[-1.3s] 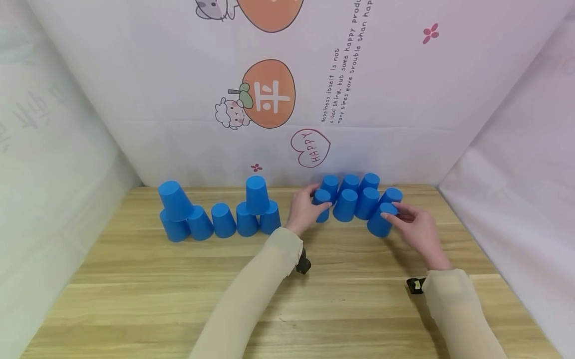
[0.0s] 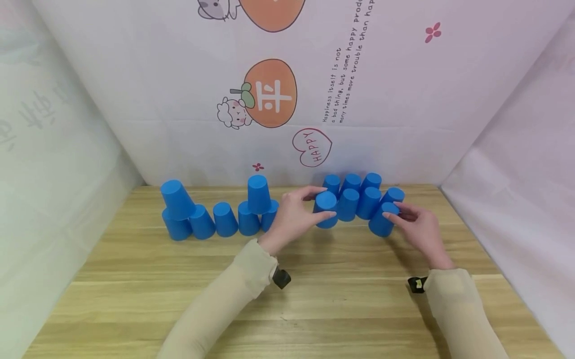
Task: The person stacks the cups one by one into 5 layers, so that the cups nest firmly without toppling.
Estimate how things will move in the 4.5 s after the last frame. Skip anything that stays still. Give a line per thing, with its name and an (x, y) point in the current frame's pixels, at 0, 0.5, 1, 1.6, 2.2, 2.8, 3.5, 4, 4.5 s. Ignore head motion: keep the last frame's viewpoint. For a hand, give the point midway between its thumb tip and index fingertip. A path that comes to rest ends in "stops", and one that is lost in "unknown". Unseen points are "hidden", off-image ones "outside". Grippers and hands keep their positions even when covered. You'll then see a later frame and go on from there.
blue plastic cup: (325, 209) (305, 217) (264, 220) (209, 189) (200, 188) (204, 197) stops
blue plastic cup: (384, 220) (383, 220) (383, 220) (383, 220) (383, 220) (383, 220) (368, 225) (319, 225) (263, 213)
left hand: (336, 201) (312, 209) (269, 214) (211, 181) (201, 176) (208, 186) stops
right hand: (397, 208) (396, 208) (397, 208) (397, 208) (397, 208) (397, 209) (379, 213) (332, 219) (276, 205)

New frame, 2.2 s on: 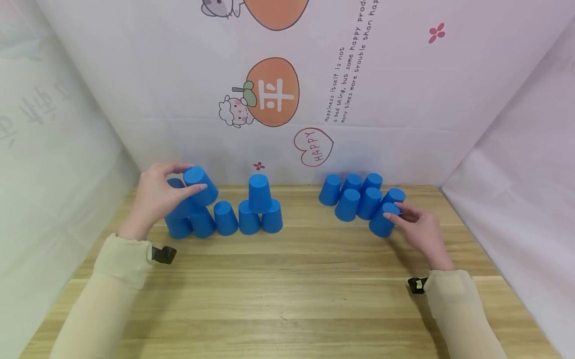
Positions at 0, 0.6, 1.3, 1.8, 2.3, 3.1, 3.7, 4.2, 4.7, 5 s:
blue plastic cup: (385, 220) (384, 220) (369, 225) (321, 225) (266, 212) (233, 177) (232, 194) stops
right hand: (398, 209) (398, 209) (380, 214) (333, 219) (278, 205) (241, 167) (233, 183) stops

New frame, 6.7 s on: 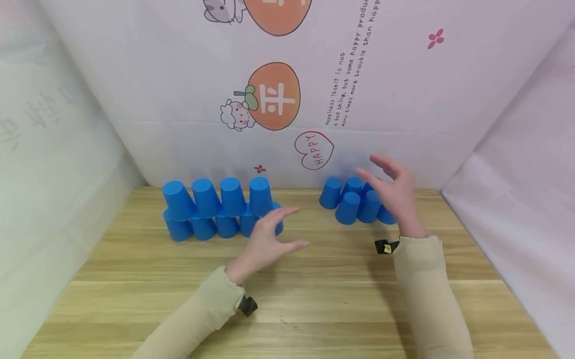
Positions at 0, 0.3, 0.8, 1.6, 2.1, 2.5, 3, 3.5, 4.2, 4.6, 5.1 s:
blue plastic cup: (348, 207) (348, 207) (348, 207) (345, 207) (340, 211) (338, 212) (341, 206) (342, 194) (306, 174) (258, 167) (192, 166)
left hand: (309, 225) (322, 217) (343, 200) (352, 204) (347, 204) (346, 205) (347, 198) (346, 185) (306, 165) (258, 158) (192, 154)
right hand: (370, 164) (393, 174) (410, 191) (397, 196) (389, 201) stops

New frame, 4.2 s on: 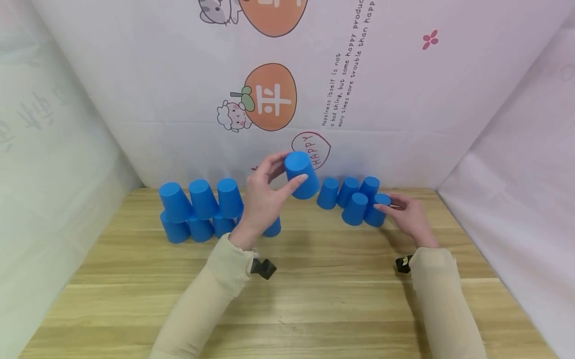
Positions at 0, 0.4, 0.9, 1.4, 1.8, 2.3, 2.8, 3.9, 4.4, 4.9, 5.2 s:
blue plastic cup: (302, 175) (255, 168) (189, 167) (179, 171) stops
blue plastic cup: (378, 210) (378, 210) (378, 210) (378, 210) (365, 200) (367, 201) (372, 192) (297, 160) (250, 170) (238, 168) (238, 169)
left hand: (303, 165) (254, 159) (189, 155) (178, 156) (177, 156) (177, 157) (177, 160) stops

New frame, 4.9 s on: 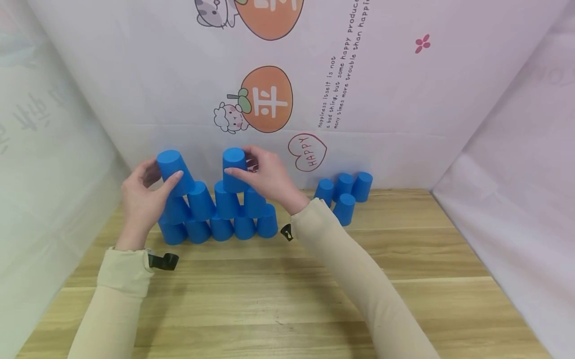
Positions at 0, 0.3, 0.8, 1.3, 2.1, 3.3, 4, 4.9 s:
left hand: (172, 164) (173, 164) (171, 161) (174, 161) (249, 198) (323, 192) (331, 178) (334, 186)
right hand: (238, 161) (237, 162) (240, 164) (267, 165) (329, 179) (353, 196) stops

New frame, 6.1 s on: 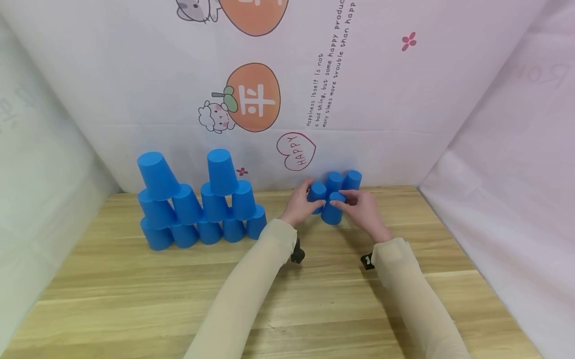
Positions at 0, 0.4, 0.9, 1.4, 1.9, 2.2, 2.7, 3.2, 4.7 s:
blue plastic cup: (316, 198) (315, 201) (317, 196) (323, 187) (327, 186) (314, 185) (286, 187) (245, 184) (177, 142)
left hand: (325, 190) (324, 192) (326, 188) (333, 178) (336, 177) (324, 178) (292, 180) (247, 175) (174, 130)

